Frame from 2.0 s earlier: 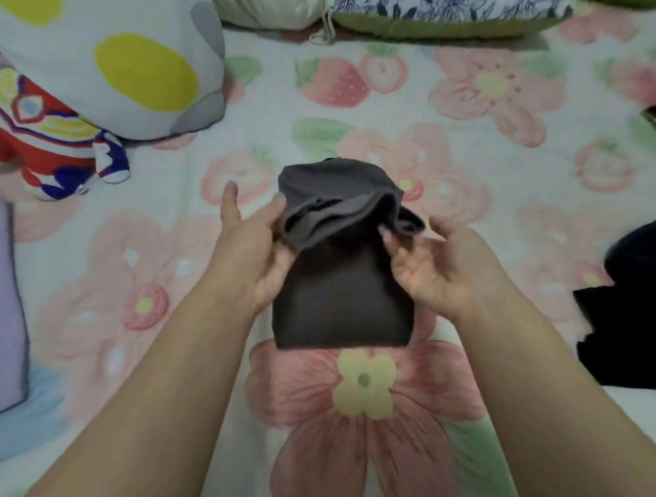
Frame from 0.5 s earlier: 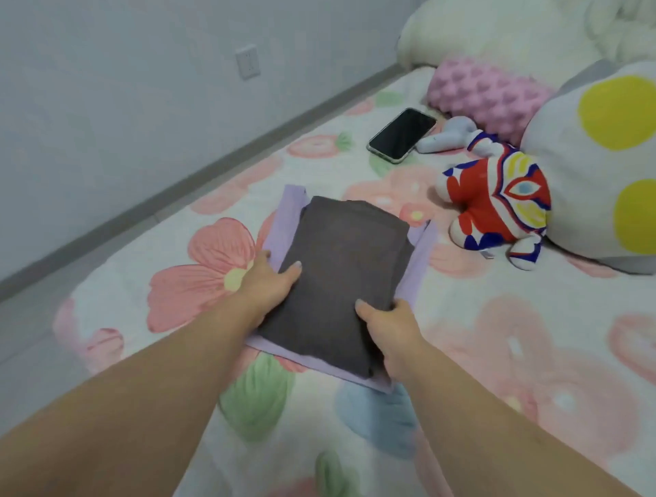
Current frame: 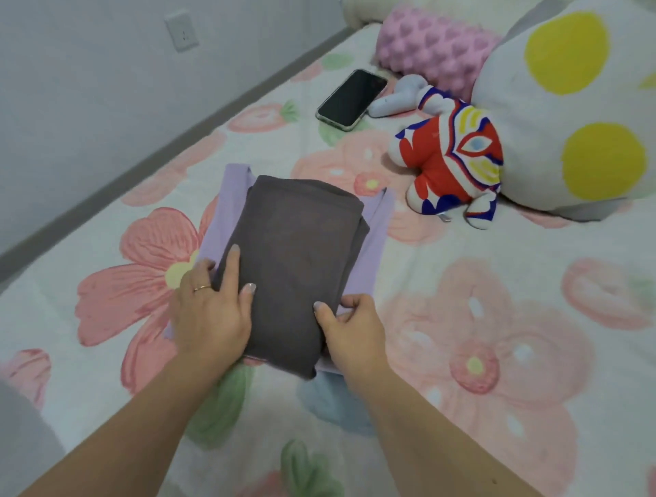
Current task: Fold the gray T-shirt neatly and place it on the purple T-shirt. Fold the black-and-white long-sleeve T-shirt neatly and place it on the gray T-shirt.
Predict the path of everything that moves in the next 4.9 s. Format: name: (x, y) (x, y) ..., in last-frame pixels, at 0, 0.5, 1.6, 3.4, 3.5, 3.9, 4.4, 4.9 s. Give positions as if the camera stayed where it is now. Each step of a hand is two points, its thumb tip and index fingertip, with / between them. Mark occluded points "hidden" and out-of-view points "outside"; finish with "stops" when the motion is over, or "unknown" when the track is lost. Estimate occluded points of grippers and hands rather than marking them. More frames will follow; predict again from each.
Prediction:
left hand: (244, 282)/(229, 250) (575, 475)/(521, 405) outside unknown
right hand: (319, 300)/(339, 298) outside outside unknown

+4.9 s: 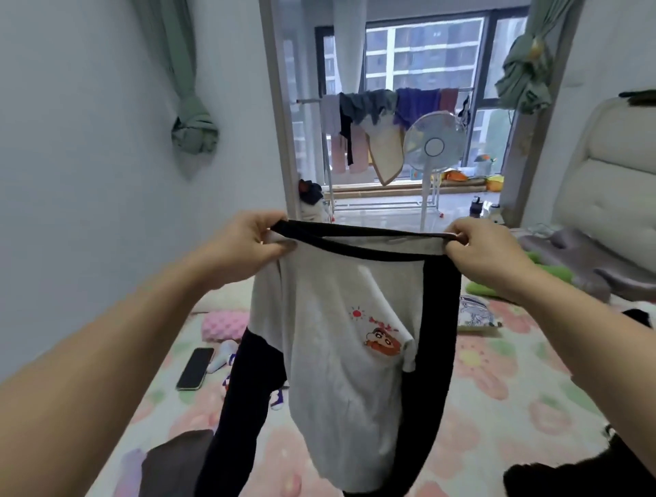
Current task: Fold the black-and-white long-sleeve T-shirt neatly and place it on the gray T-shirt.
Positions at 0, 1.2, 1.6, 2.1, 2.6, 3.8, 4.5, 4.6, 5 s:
black-and-white long-sleeve T-shirt: (343, 359) (392, 359) (453, 413) (443, 420) (459, 408) (411, 390) (456, 430) (451, 429) (404, 416)
left hand: (299, 244)/(295, 247) (364, 229)/(356, 236) (354, 280)/(327, 288) (335, 279)/(324, 294) (370, 316)/(375, 313) (405, 265)/(448, 251) (428, 358)/(417, 353) (388, 379)/(362, 365) (297, 291)/(315, 276)
right hand: (449, 242)/(440, 246) (531, 244)/(528, 250) (559, 310)/(544, 318) (523, 303)/(577, 325) (496, 268)/(494, 278) (426, 273)/(423, 203) (423, 293)/(468, 293) (448, 289)/(491, 287) (481, 311)/(475, 286)

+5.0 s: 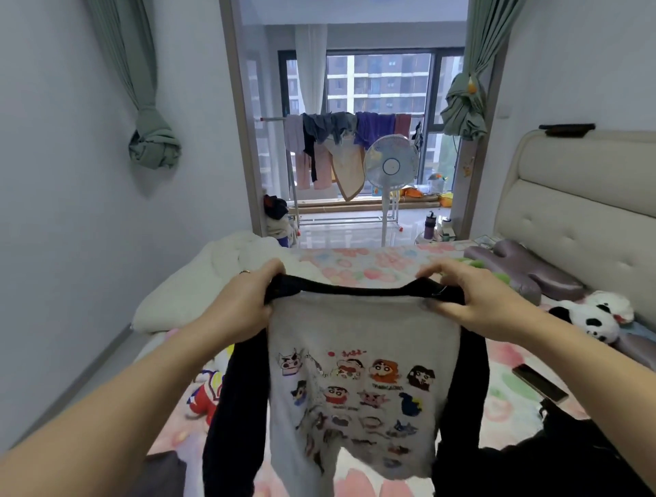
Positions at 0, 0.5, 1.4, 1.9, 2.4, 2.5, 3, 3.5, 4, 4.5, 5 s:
black-and-white long-sleeve T-shirt: (354, 384) (351, 398) (338, 420) (334, 464) (339, 447) (337, 454) outside outside outside outside outside
left hand: (265, 295)/(281, 281) (233, 298)/(238, 310) (209, 309)/(194, 319) (227, 368)/(196, 386) (244, 375)/(225, 386) (253, 382)/(245, 381) outside outside outside (330, 478)/(324, 454) (281, 469)/(268, 448)
right hand: (418, 304)/(413, 284) (472, 283)/(455, 275) (465, 343)/(497, 356) (463, 354)/(474, 367) (432, 370)/(439, 379) (408, 366)/(407, 368) outside/(371, 479) outside outside (334, 481)/(338, 457) (375, 460)/(385, 444)

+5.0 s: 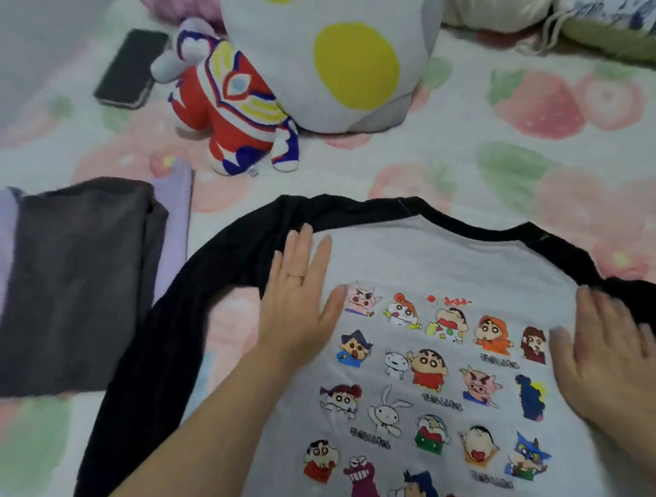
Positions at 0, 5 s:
black-and-white long-sleeve T-shirt: (425, 395) (355, 388)
left hand: (343, 279)/(323, 233) outside
right hand: (557, 327)/(579, 297) (239, 237)/(273, 199)

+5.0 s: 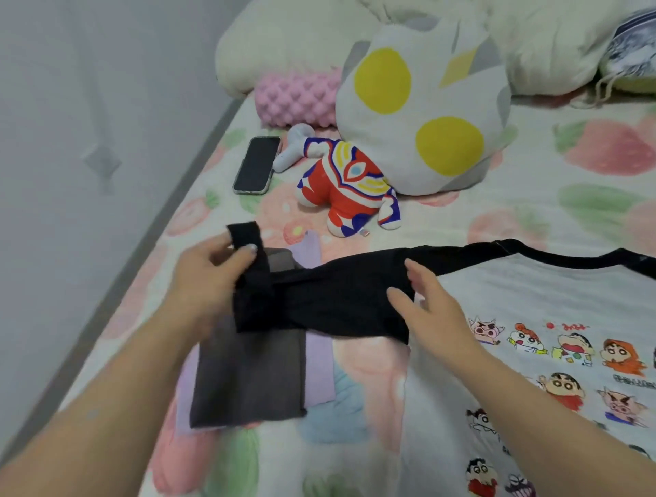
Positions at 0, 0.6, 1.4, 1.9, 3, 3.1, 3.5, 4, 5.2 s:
black-and-white long-sleeve T-shirt: (538, 395) (605, 421) (590, 419) (585, 423) (586, 417) (586, 417) (597, 421) outside (545, 408)
left hand: (249, 244)/(256, 235) (509, 339)/(545, 315) (508, 361)/(491, 295) (432, 345)/(442, 285) (507, 312)/(481, 266) (505, 312)/(477, 266) outside outside (527, 344)/(504, 296)
right hand: (388, 286)/(404, 253) (645, 295)/(626, 299) outside outside (648, 332)/outside outside outside unknown

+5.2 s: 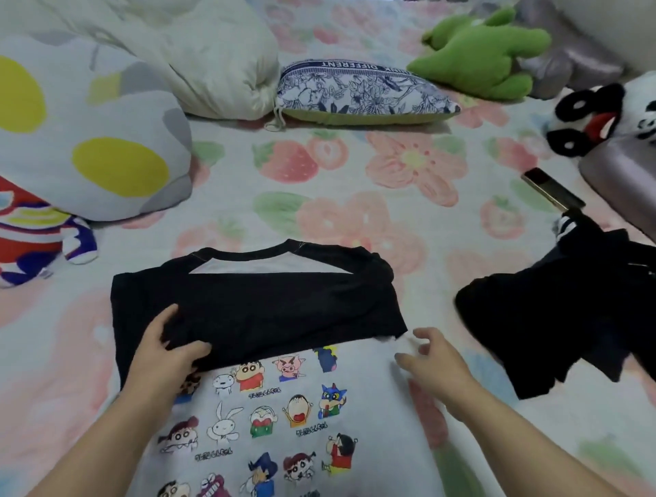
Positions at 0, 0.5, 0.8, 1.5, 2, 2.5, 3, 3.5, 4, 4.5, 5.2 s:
black-and-white long-sleeve T-shirt: (261, 389) (260, 392) (262, 394) (289, 340) (282, 361) (287, 361) (287, 363) (288, 368) (267, 386) (269, 390) (265, 383)
left hand: (211, 345)/(191, 305) (115, 313)/(140, 285) (128, 346)/(122, 287) (388, 266)/(377, 255) (356, 250)/(351, 250) (381, 256)/(391, 253) (385, 262)/(368, 269) (376, 246)/(352, 261) (338, 332)/(338, 299) (195, 290)/(175, 295) (220, 324)/(204, 281)
right hand: (394, 352)/(411, 329) (373, 326)/(384, 289) (398, 320)/(391, 298) (383, 291)/(381, 296) (384, 295)/(386, 308) (383, 300)/(382, 311) (384, 299)/(382, 308) (384, 299)/(382, 311) (383, 301)/(388, 308) (386, 297)/(393, 301) (380, 271)/(390, 248)

